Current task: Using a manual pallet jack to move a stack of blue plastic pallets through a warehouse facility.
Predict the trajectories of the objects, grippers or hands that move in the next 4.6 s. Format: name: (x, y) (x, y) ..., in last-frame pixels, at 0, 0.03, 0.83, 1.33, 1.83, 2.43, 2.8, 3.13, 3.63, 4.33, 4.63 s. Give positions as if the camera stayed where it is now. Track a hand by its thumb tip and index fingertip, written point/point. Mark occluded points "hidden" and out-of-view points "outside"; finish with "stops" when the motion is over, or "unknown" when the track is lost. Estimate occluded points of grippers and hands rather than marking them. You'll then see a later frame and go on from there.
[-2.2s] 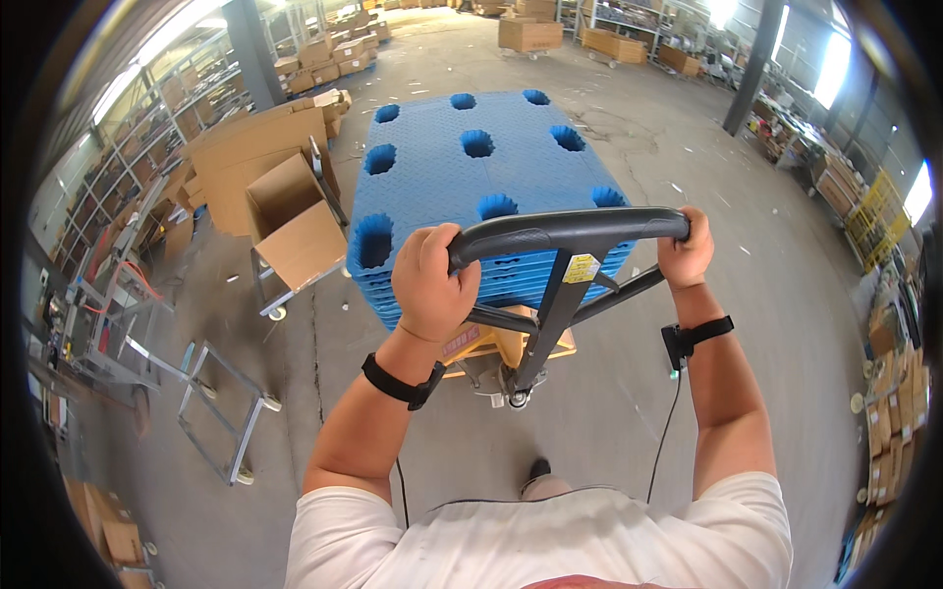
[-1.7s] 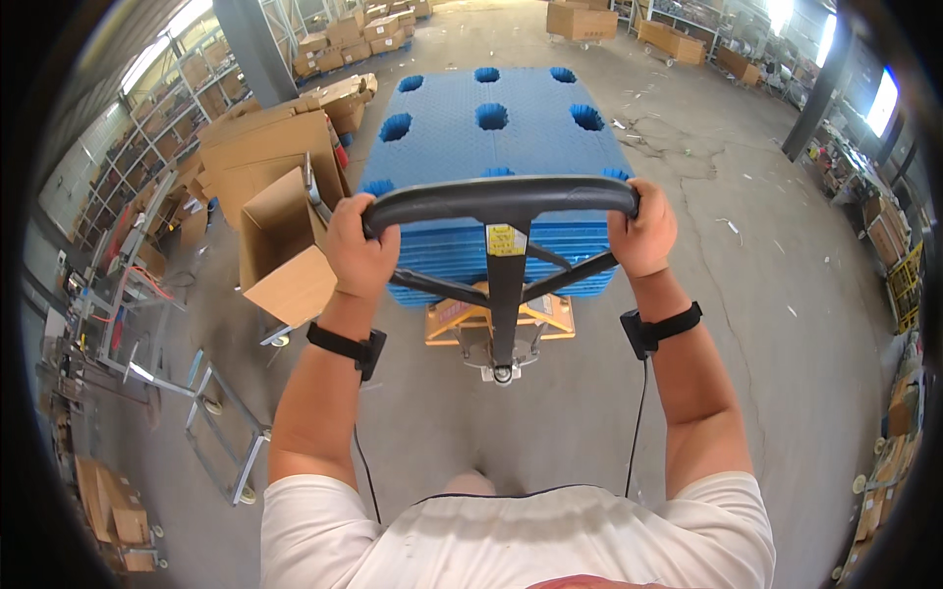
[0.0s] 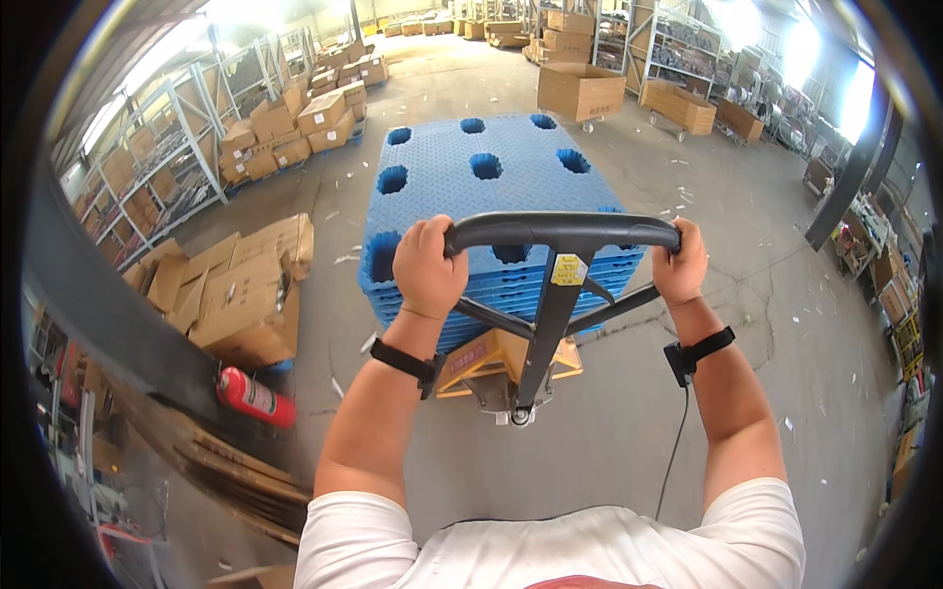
yellow pallet jack with black handle: (513, 353) (509, 331) (490, 92) (460, 67) (458, 61) (445, 46) (438, 39) (427, 37) stops
stack of blue plastic pallets: (491, 206) (488, 192) (478, 57) (452, 46) (452, 43) (439, 34) (435, 29) (426, 28) stops
left hand: (453, 237)/(449, 220) (455, 219)/(451, 203) (455, 69)/(454, 62) (448, 52)/(446, 45) (428, 22)/(426, 22) (442, 36)/(440, 33) (424, 35)/(423, 31) (413, 34)/(412, 31) (404, 34)/(403, 32) (409, 29)/(408, 28) (416, 27)/(415, 26)
right hand: (661, 237)/(670, 222) (653, 221)/(660, 207) (536, 65)/(537, 58) (506, 48)/(506, 44) (490, 37)/(490, 34) (471, 33)/(472, 31) (452, 31)/(452, 29) (439, 30)/(439, 28) (429, 29)/(429, 27) (429, 27)/(429, 24) (435, 25)/(435, 22)

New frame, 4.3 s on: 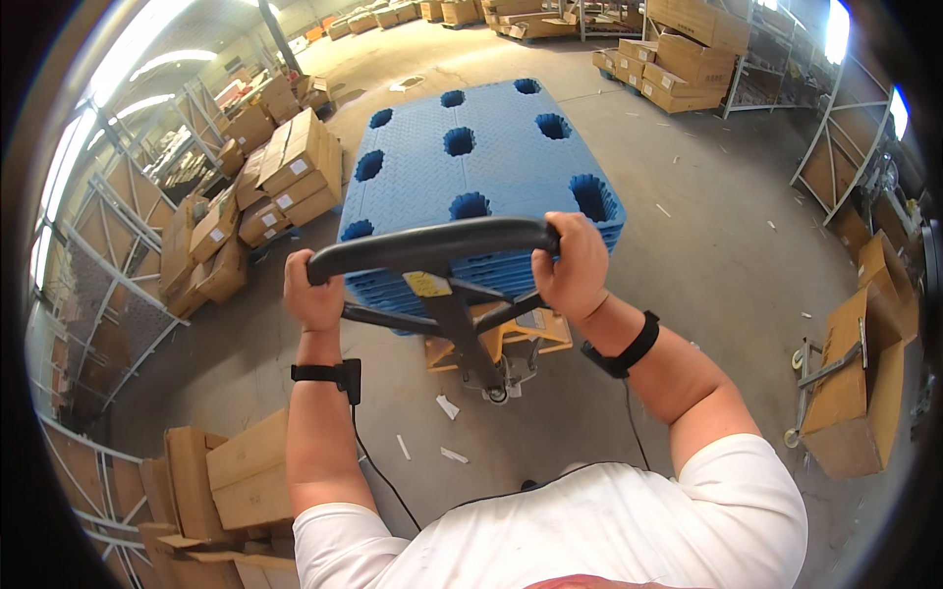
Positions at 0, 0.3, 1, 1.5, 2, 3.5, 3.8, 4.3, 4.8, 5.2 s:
yellow pallet jack with black handle: (489, 336) (470, 176) (467, 66) (465, 35) (457, 27) (437, 12) (435, 10) (428, 9) (412, 8) (413, 7)
stack of blue plastic pallets: (466, 188) (455, 95) (459, 35) (459, 12) (453, 9) (435, 2) (434, 1) (427, 1) (413, 2) (413, 1)
left hand: (330, 259)/(313, 253) (372, 137)/(359, 130) (402, 60)/(397, 56) (411, 34)/(407, 31) (410, 26)/(406, 24) (412, 14)/(409, 13) (409, 12)/(405, 11) (405, 12)/(402, 11) stops
right hand: (543, 245)/(549, 211) (514, 113)/(515, 92) (483, 43)/(483, 31) (473, 19)/(474, 10) (460, 12)/(460, 4) (443, 4)/outside (439, 3)/outside (432, 3)/outside (426, 3)/(426, 1) (422, 3)/(422, 1)

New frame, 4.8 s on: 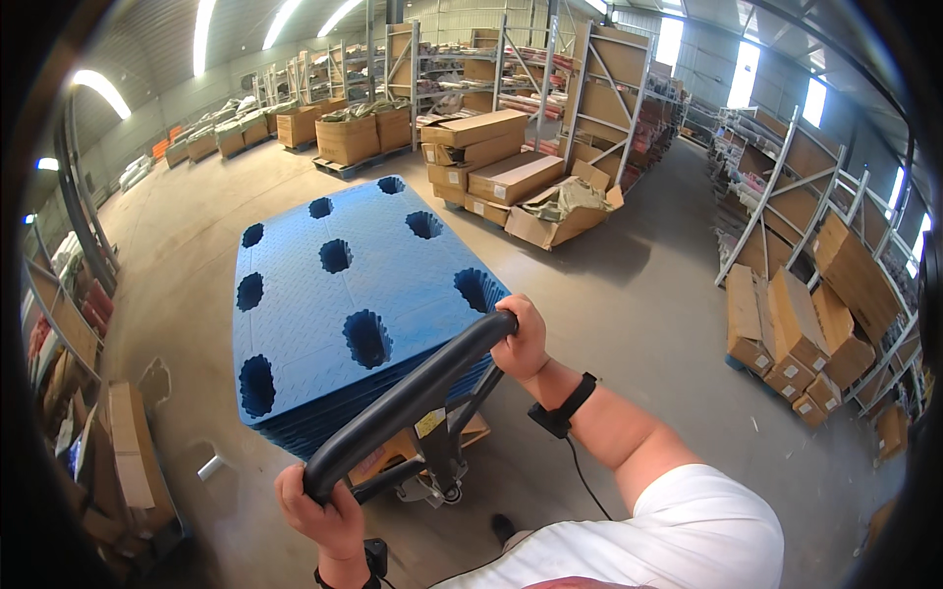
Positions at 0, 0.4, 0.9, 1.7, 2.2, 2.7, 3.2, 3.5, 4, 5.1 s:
yellow pallet jack with black handle: (415, 446) (346, 314) (275, 244) (251, 185) (224, 192) (225, 181) (240, 176) (235, 172) (233, 155) (260, 148)
stack of blue plastic pallets: (359, 306) (321, 219) (276, 186) (261, 149) (237, 155) (238, 150) (254, 147) (249, 144) (247, 132) (277, 122)
left hand: (320, 482)/(298, 461) (246, 366)/(229, 344) (233, 281)/(219, 260) (214, 218)/(206, 201) (211, 202)/(205, 189) (212, 194)/(208, 184) (217, 202)/(211, 197) (213, 195)/(212, 195) (215, 170)/(212, 165) (223, 157)/(219, 152)
right hand: (491, 317)/(499, 302) (394, 254)/(395, 234) (339, 201)/(340, 189) (292, 164)/(294, 157) (280, 163)/(280, 156) (271, 158)/(273, 152) (273, 158)/(273, 153) (271, 151)/(271, 147) (269, 141)/(267, 136) (271, 130)/(271, 124)

